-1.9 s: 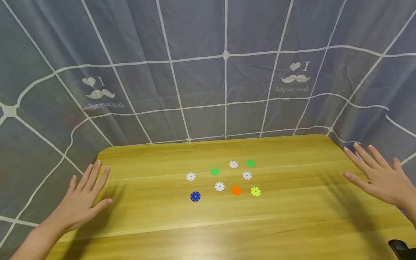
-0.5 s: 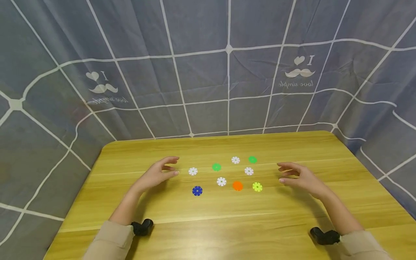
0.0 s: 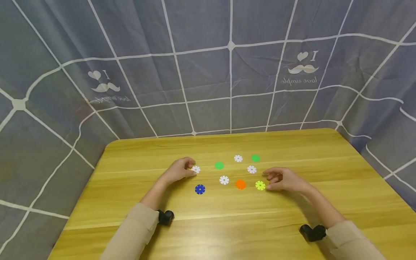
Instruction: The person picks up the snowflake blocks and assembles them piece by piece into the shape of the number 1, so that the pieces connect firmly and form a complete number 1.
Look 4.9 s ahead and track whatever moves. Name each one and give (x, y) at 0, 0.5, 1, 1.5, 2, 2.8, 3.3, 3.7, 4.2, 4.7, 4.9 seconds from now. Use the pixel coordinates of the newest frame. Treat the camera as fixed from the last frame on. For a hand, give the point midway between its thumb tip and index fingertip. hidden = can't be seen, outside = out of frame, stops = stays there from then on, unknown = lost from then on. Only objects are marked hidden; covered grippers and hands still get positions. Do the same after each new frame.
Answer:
white snowflake block: (196, 170) (196, 170) (197, 171) (197, 172) (195, 173) (208, 177) (220, 182) (222, 184) (224, 187) (223, 191) (221, 192)
yellow snowflake block: (261, 186) (260, 185) (260, 186) (258, 185) (255, 182) (239, 178) (233, 177) (231, 179) (232, 183) (229, 185) (227, 187)
left hand: (193, 168) (195, 170) (196, 172) (197, 173) (197, 174) (209, 176) (219, 181) (221, 183) (223, 185) (223, 188) (221, 189)
right hand: (264, 181) (258, 187) (258, 187) (256, 185) (253, 182) (237, 178) (232, 177) (231, 179) (233, 183) (232, 187) (229, 188)

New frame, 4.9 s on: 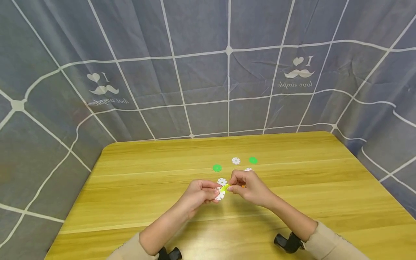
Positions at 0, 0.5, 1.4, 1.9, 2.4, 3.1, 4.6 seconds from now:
white snowflake block: (219, 194) (216, 195) (216, 203) (215, 208) (209, 207) stops
yellow snowflake block: (225, 188) (221, 188) (221, 193) (219, 196) (212, 195) (212, 196) (211, 192)
left hand: (219, 191) (216, 192) (219, 194) (219, 199) (212, 196) (211, 196) (211, 193)
right hand: (227, 190) (221, 188) (220, 191) (217, 192) (232, 182) (252, 174) (244, 170)

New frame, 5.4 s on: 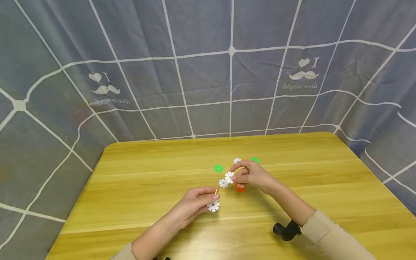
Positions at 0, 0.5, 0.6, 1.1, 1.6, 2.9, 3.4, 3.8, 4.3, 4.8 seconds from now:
yellow snowflake block: (216, 194) (219, 192) (219, 192) (220, 195) (219, 197) (218, 196) (219, 196) (221, 197) (220, 202) (216, 201)
white snowflake block: (229, 177) (223, 182) (223, 183) (224, 186) (222, 187) (220, 188) (221, 188) (223, 189) (222, 193) (219, 192)
right hand: (229, 176) (222, 181) (222, 181) (221, 183) (220, 185) (218, 186) (220, 185) (220, 187) (219, 191) (223, 189)

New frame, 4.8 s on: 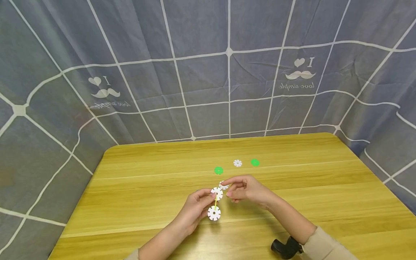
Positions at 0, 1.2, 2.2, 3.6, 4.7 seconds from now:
orange snowflake block: (240, 192) (240, 192) (239, 188) (238, 184) (224, 182)
right hand: (223, 190) (238, 186) (237, 189) (236, 182) (222, 180)

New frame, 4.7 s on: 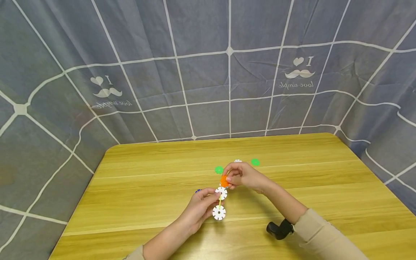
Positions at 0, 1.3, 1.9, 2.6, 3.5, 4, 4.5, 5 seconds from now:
orange snowflake block: (224, 181) (219, 178) (218, 179) (223, 179) (222, 185) (221, 188) stops
right hand: (223, 179) (214, 180) (214, 180) (220, 176) (219, 182) (227, 179) (248, 172) (257, 163)

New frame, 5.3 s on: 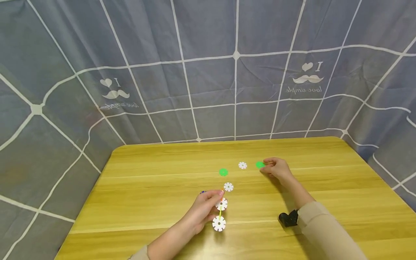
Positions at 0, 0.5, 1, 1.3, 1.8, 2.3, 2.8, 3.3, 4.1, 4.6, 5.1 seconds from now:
green snowflake block: (260, 165) (260, 164) (260, 165) (252, 165) (240, 168) (227, 173) (224, 178) (224, 183) (221, 182) stops
left hand: (222, 194) (223, 191) (223, 190) (222, 189) (223, 189) (221, 188) (221, 189) (222, 192) (219, 190) (221, 189) (218, 187)
right hand: (260, 166) (259, 164) (258, 166) (250, 164) (237, 166) (225, 171) (221, 177) stops

